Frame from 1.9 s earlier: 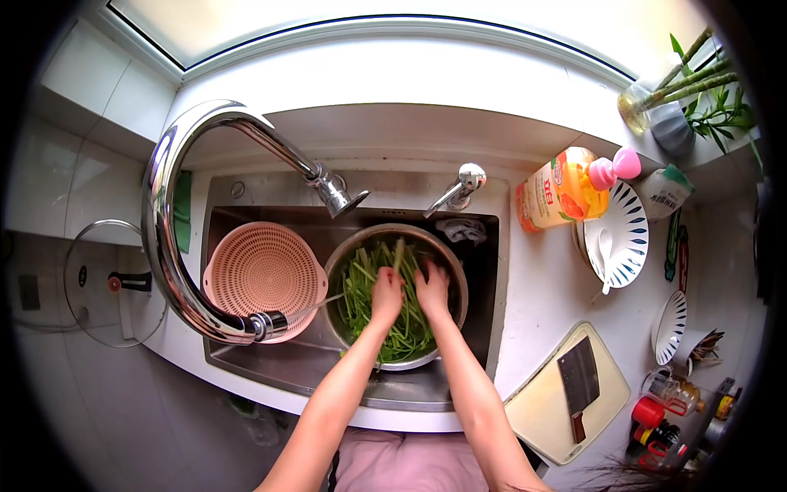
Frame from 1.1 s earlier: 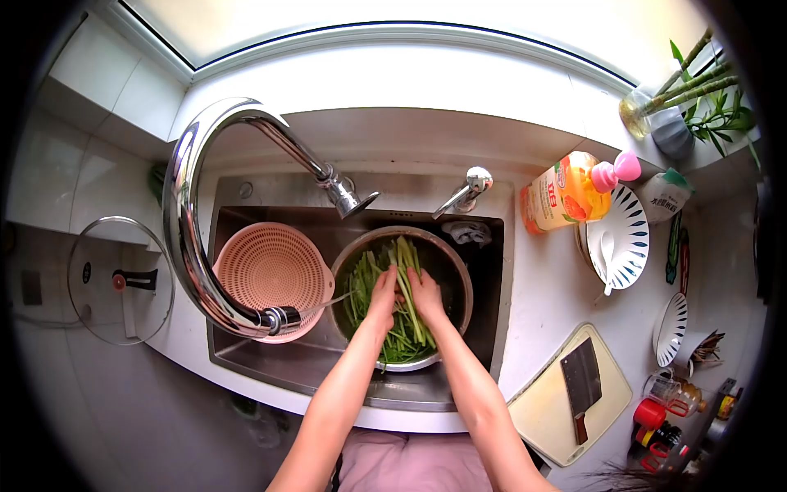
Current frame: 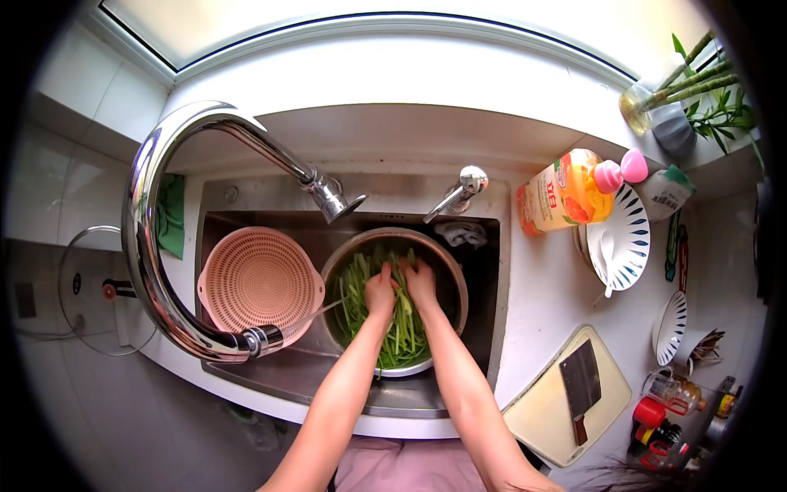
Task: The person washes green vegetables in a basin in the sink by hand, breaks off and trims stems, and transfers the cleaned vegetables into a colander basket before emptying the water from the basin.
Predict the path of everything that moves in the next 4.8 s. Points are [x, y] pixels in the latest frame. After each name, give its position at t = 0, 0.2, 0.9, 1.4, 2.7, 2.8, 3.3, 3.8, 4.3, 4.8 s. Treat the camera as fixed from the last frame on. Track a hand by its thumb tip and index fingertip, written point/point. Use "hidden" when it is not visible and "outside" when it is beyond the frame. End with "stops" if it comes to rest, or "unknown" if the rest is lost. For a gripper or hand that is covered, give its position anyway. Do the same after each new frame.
small bunch of green vegetable stalks: hidden hidden hidden hidden hidden hidden hidden [440, 290] [411, 316] [303, 339]
left hand: [389, 267]/[395, 278] [383, 269]/[392, 277] [375, 286]/[366, 282] [392, 290]/[390, 282] [368, 311]/[364, 300] [362, 314]/[356, 303] [369, 309]/[370, 301] [386, 302]/[398, 295] [374, 320]/[392, 314] [275, 336]/[276, 330]
right hand: [404, 265]/[410, 258] [404, 266]/[404, 264] [390, 296]/[404, 267] [419, 277]/[404, 279] [404, 289]/[416, 267] [401, 293]/[414, 273] [403, 291]/[418, 263] [434, 303]/[436, 273] [401, 321]/[398, 295] [287, 341]/[286, 320]

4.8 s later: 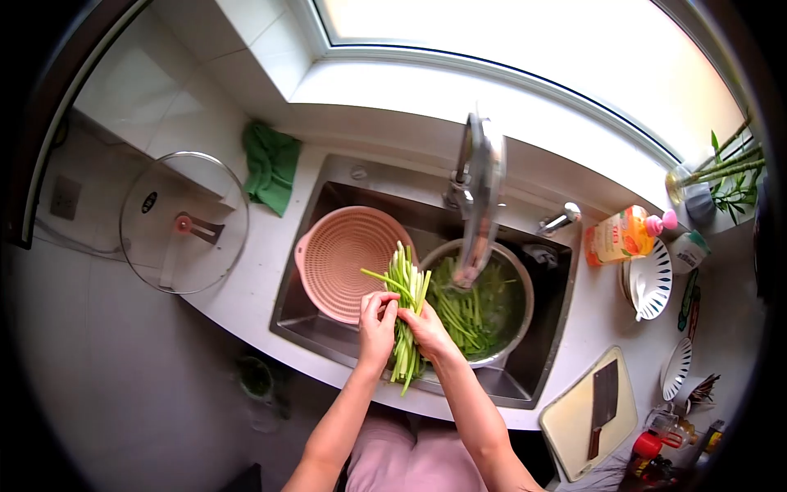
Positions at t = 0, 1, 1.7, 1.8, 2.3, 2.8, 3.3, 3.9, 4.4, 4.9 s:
large bunch of green vegetable stalks: [466, 307] [466, 307] [466, 307] [466, 304] [472, 312] [465, 306] [478, 305] [469, 306] [481, 302] [481, 302]
small bunch of green vegetable stalks: [407, 314] [370, 277] stops
single green vegetable stalk: hidden hidden hidden hidden hidden hidden hidden hidden [483, 296] [491, 310]
left hand: [395, 303]/[396, 298] [367, 257]/[366, 258] [418, 302]/[422, 302] [438, 307]/[434, 300] [466, 295]/[450, 288] [454, 286]/[444, 287] [474, 297]/[467, 289] [461, 308]/[445, 287] [477, 284]/[474, 288] [490, 300]/[488, 305]
right hand: [399, 310]/[398, 293] [366, 269]/[367, 262] [434, 305]/[437, 293] [476, 306]/[480, 295] [495, 217]/[491, 222] [478, 285]/[487, 282] [492, 289]/[491, 278] [482, 301]/[487, 298] [492, 306]/[495, 303] [497, 310]/[498, 304]

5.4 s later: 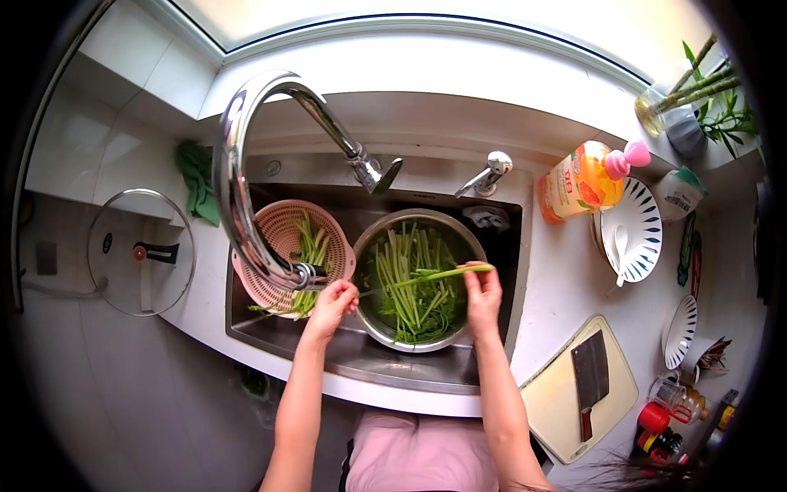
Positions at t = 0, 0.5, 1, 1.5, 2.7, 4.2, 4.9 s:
single green vegetable stalk: [453, 272] [461, 249] hidden hidden hidden hidden hidden
left hand: [354, 289]/[355, 293] [321, 334]/[318, 334] [407, 267]/[403, 267] [385, 275]/[390, 265] [386, 269]/[383, 269] [391, 277]/[383, 271] [392, 275]/[396, 272]
right hand: [467, 273]/[468, 266] [458, 254]/[461, 247] [420, 259]/[428, 256] [443, 265]/[451, 245] [437, 266]/[447, 258] [451, 262]/[461, 253] [435, 273]/[444, 253]

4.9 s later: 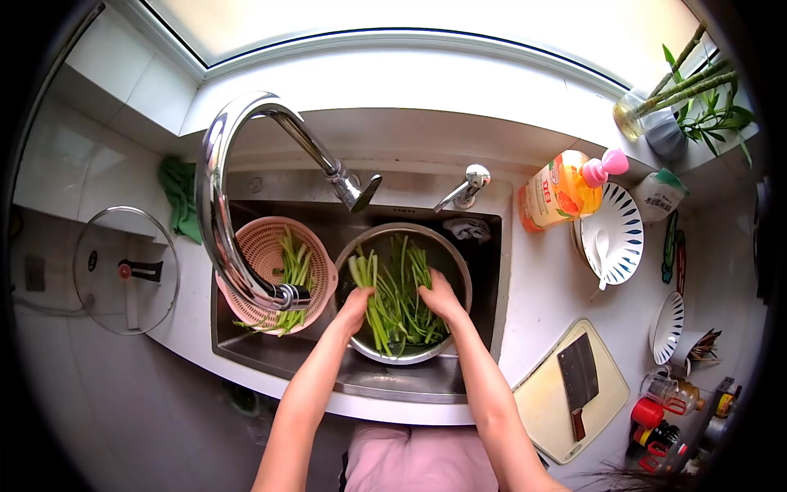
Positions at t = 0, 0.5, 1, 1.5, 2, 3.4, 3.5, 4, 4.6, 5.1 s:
left hand: [374, 289]/[379, 286] [384, 300]/[369, 275] [364, 272]/[362, 266] [378, 265]/[394, 266] [384, 289]/[370, 272] [396, 280]/[395, 284] [397, 284]/[401, 284] [379, 306]/[379, 302] [388, 306]/[376, 288] [377, 277]/[359, 272]
right hand: [417, 285]/[425, 265] [397, 295]/[393, 273] [415, 266]/[427, 261] [397, 253]/[409, 256] [403, 284]/[402, 259] [399, 276]/[407, 273] [399, 280]/[405, 274] [429, 289]/[431, 271] [403, 289]/[407, 267] [423, 263]/[434, 254]

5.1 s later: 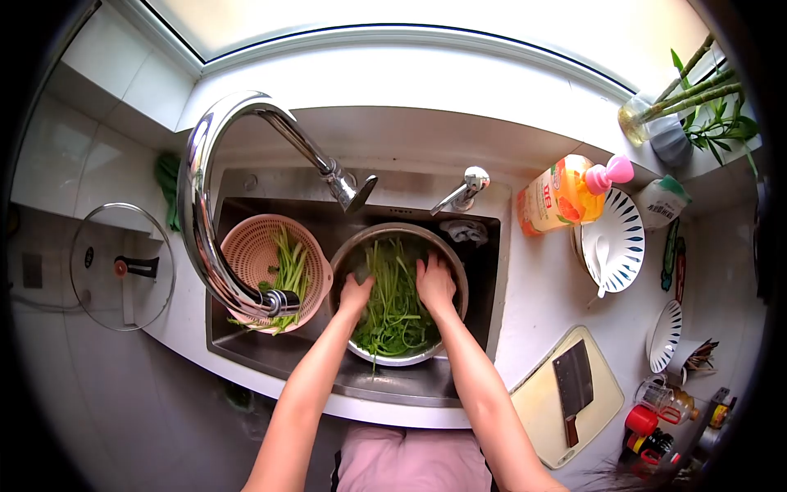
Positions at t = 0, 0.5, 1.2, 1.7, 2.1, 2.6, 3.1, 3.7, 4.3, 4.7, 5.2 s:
pink plastic colander: [274, 272] [274, 272] [274, 272] [274, 272] [274, 272] [281, 296] [270, 303] [265, 266] [263, 274] [312, 301] [360, 316]
stainless steel basin: [398, 293] [398, 293] [398, 293] [398, 293] [398, 293] [398, 293] [408, 290] [379, 299] [398, 305] [383, 295] [385, 298]
large bunch of green vegetable stalks: [393, 300] [392, 292] [321, 269] [276, 260] [288, 299] [291, 297] [280, 304] [267, 264] [262, 276] [312, 304] [359, 320]
left hand: [372, 277]/[355, 272] [395, 294]/[389, 285] [321, 295]/[308, 270] [254, 270]/[246, 253] [268, 295]/[260, 284] [243, 273]/[237, 257] [229, 269]/[230, 266] [201, 276]/[208, 274] [197, 286]/[205, 292] [239, 313]/[247, 318] [286, 338]/[294, 344]
right hand: [420, 264]/[431, 255] [405, 288]/[405, 284] [333, 286]/[335, 272] [276, 268]/[283, 256] [301, 297]/[307, 283] [433, 324]/[460, 314] [438, 337]/[442, 335] [414, 340]/[421, 318] [445, 338]/[463, 315] [432, 303]/[452, 279] [379, 211]/[372, 200]

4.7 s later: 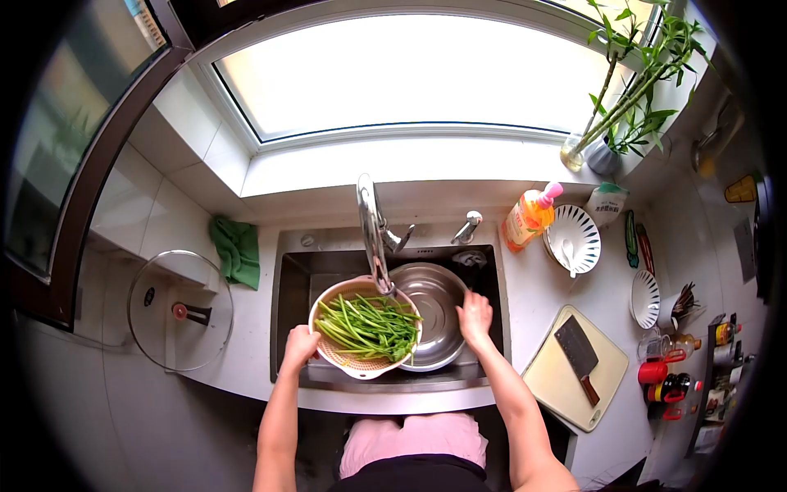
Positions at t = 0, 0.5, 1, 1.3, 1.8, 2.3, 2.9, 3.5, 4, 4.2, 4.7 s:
pink plastic colander: [365, 327] [407, 332] [415, 338] [416, 328] [412, 341] [349, 313] [325, 314] stops
large bunch of green vegetable stalks: [368, 327] [406, 332] [411, 331] [417, 326] [420, 312] [420, 312] [420, 312] [417, 316] stops
left hand: [315, 336]/[319, 340] [358, 348]/[363, 354] [371, 339]/[375, 353] [384, 297]/[385, 314] [372, 307]/[372, 320] [279, 327]/[287, 326] [278, 327]/[276, 319] [405, 332]/[402, 339] [411, 313]/[399, 313] [408, 313]/[399, 307] [405, 313]/[394, 310]
right hand: [458, 308]/[469, 288] [421, 245]/[415, 239] [427, 358]/[436, 354] [431, 314]/[439, 318] [429, 312]/[432, 316] [346, 353]/[347, 346] [344, 350]/[343, 345] [449, 307]/[448, 294] [426, 317]/[430, 303] [426, 312]/[431, 309] [411, 242]/[412, 250]

